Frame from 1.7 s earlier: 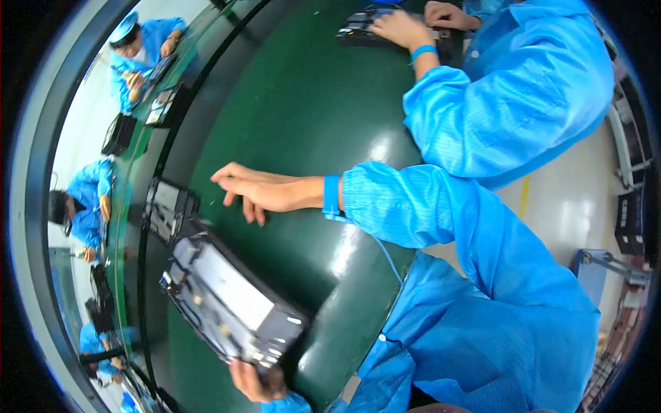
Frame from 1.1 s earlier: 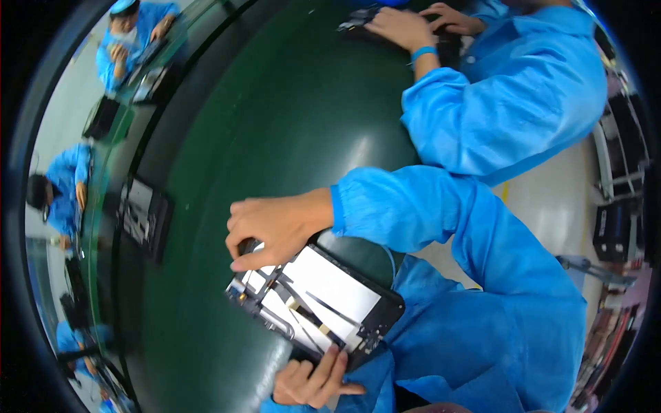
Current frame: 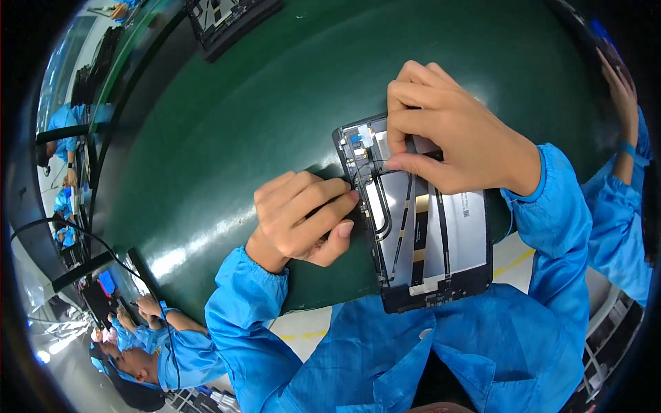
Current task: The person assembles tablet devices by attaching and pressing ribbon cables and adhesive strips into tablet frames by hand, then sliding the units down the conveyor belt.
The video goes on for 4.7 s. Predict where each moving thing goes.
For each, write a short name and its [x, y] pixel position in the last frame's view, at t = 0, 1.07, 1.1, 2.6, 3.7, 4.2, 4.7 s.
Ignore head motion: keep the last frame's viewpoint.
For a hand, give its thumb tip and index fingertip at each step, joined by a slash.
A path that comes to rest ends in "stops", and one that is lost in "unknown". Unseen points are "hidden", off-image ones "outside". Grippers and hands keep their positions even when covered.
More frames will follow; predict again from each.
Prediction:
open tablet frame with cables: [415, 214] [416, 207] [415, 207] [416, 203] [415, 197] [404, 222] [425, 206]
left hand: [348, 214]/[351, 197] [353, 218]/[354, 197] [354, 219]/[354, 197] [358, 214]/[363, 189] [352, 205]/[358, 181] [358, 233]/[335, 196] [392, 191]/[382, 171]
right hand: [399, 168]/[411, 148] [389, 143]/[401, 131] [389, 144]/[402, 131] [423, 175]/[434, 166] [422, 195]/[431, 188] [404, 178]/[407, 169] [460, 151]/[460, 142]

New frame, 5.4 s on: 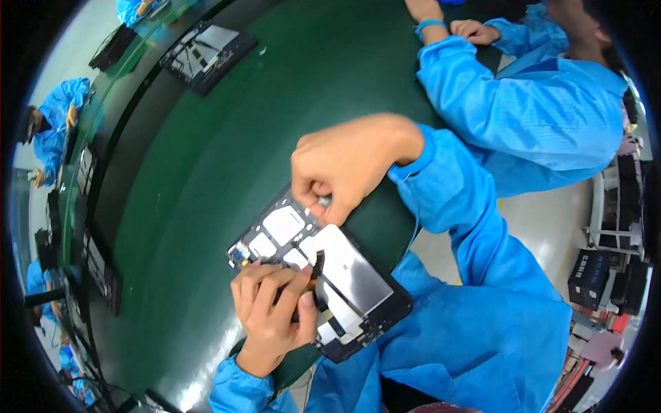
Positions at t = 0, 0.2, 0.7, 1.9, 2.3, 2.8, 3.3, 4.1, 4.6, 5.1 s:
left hand: [305, 294]/[307, 274] [316, 303]/[312, 277] [310, 307]/[312, 285] [323, 316]/[332, 295] [308, 312]/[301, 293] [301, 296]/[299, 286] [310, 297]/[310, 271] [325, 290]/[315, 270] [335, 312]/[329, 295] [362, 369]/[351, 360]
right hand: [334, 222]/[328, 213] [339, 213]/[338, 203] [346, 213]/[344, 201] [348, 211]/[349, 201] [351, 212]/[352, 202] [349, 212]/[349, 202] [353, 212]/[352, 202] stops

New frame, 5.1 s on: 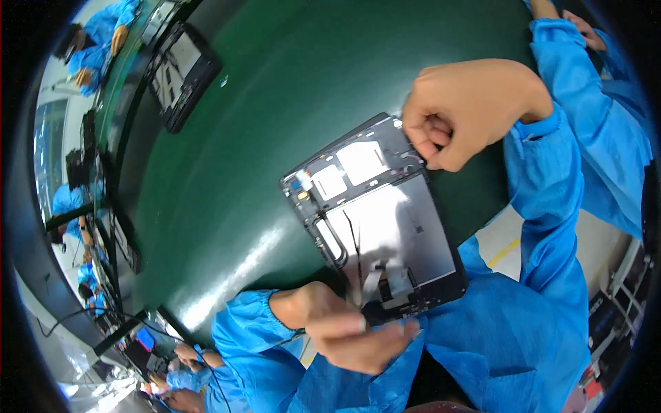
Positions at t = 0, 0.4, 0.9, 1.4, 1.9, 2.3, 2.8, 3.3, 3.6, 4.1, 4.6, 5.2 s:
left hand: [396, 344]/[388, 330] [389, 289]/[390, 282] [386, 265]/[409, 232] [389, 241]/[403, 198] [388, 239]/[406, 200] [406, 236]/[403, 203] [407, 237]/[404, 203] [404, 239]/[401, 201] [403, 240]/[403, 196] [408, 263]/[401, 202] [410, 259]/[404, 209] [413, 251]/[407, 206]
right hand: [443, 168]/[444, 156] [448, 163]/[449, 153] [443, 165]/[447, 152] [440, 167]/[437, 153] [437, 169]/[430, 155] [429, 164]/[421, 152] [395, 155]/[388, 145] [385, 159]/[375, 142] [414, 174]/[359, 124] [406, 178]/[351, 141] [417, 169]/[353, 134] [417, 173]/[358, 137]

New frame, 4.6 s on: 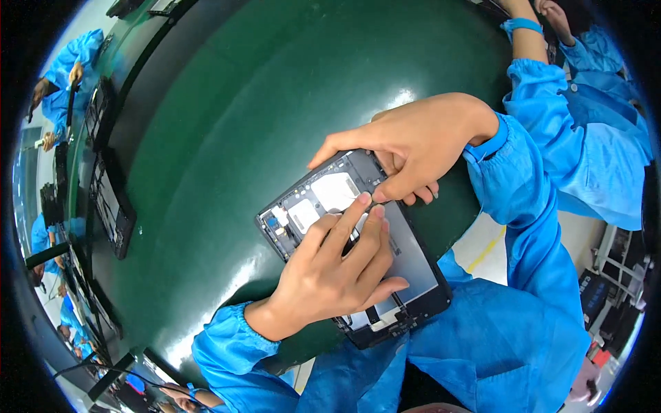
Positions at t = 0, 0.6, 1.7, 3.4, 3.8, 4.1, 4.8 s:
open tablet frame with cables: [355, 248] [358, 246] [355, 239] [354, 250] [353, 252] [348, 249] [361, 223]
left hand: [389, 279]/[378, 233] [392, 271]/[381, 230] [391, 262]/[375, 225] [327, 333]/[319, 304] [349, 337]/[338, 309] [334, 327]/[320, 307] [361, 355]/[365, 333]
right hand: [387, 194]/[322, 166] [387, 197]/[326, 168] [382, 189]/[325, 163] [327, 150]/[305, 135] [349, 271]/[327, 277] [345, 274]/[333, 274] [346, 281]/[319, 271]

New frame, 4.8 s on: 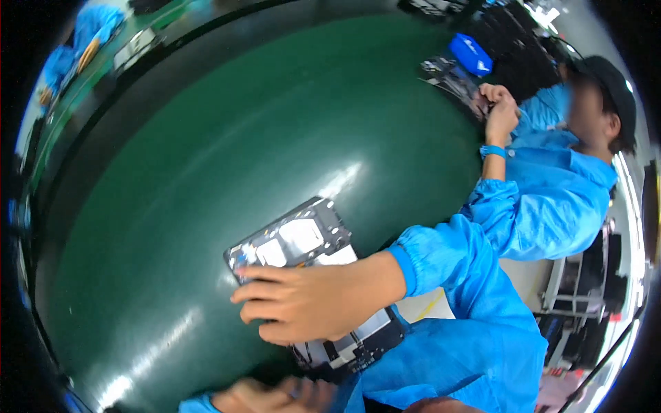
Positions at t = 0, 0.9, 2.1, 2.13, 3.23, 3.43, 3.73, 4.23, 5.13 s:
open tablet frame with cables: [315, 284] [286, 233] [284, 234] [286, 232] [266, 242] [280, 232] [279, 232] [276, 233] [274, 233]
left hand: [322, 405]/[324, 383] [309, 336]/[322, 323] [252, 293]/[256, 279] [252, 292]/[255, 278] [203, 287]/[210, 265] [214, 280]/[225, 259] [220, 283]/[229, 257] [214, 279]/[226, 258] [214, 274]/[222, 258]
right hand: [302, 336]/[277, 326] [272, 261]/[268, 257] [271, 252]/[261, 245] [271, 252]/[260, 244] [231, 242]/[220, 240] [243, 234]/[232, 228] [235, 221]/[225, 216] [215, 216]/[209, 211] [214, 214]/[209, 209]

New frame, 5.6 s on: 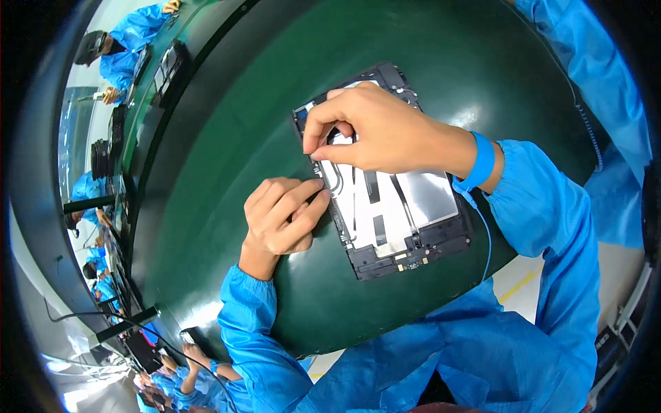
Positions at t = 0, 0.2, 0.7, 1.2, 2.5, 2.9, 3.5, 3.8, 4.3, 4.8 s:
left hand: [308, 201]/[326, 192] [312, 200]/[328, 190] [303, 175]/[318, 162] [313, 192]/[320, 180] [305, 178]/[315, 150] [307, 180]/[315, 152] [301, 178]/[314, 152] [301, 181]/[315, 152] [316, 176]/[317, 149] [371, 241]/[344, 177]
right hand: [320, 156]/[317, 151] [322, 158]/[320, 151] [321, 149]/[316, 139] [322, 143]/[308, 127] [327, 133]/[322, 127] [325, 133]/[317, 127] [326, 130]/[318, 126] [325, 130]/[318, 124] [323, 130]/[308, 119] [399, 33]/[384, 23]

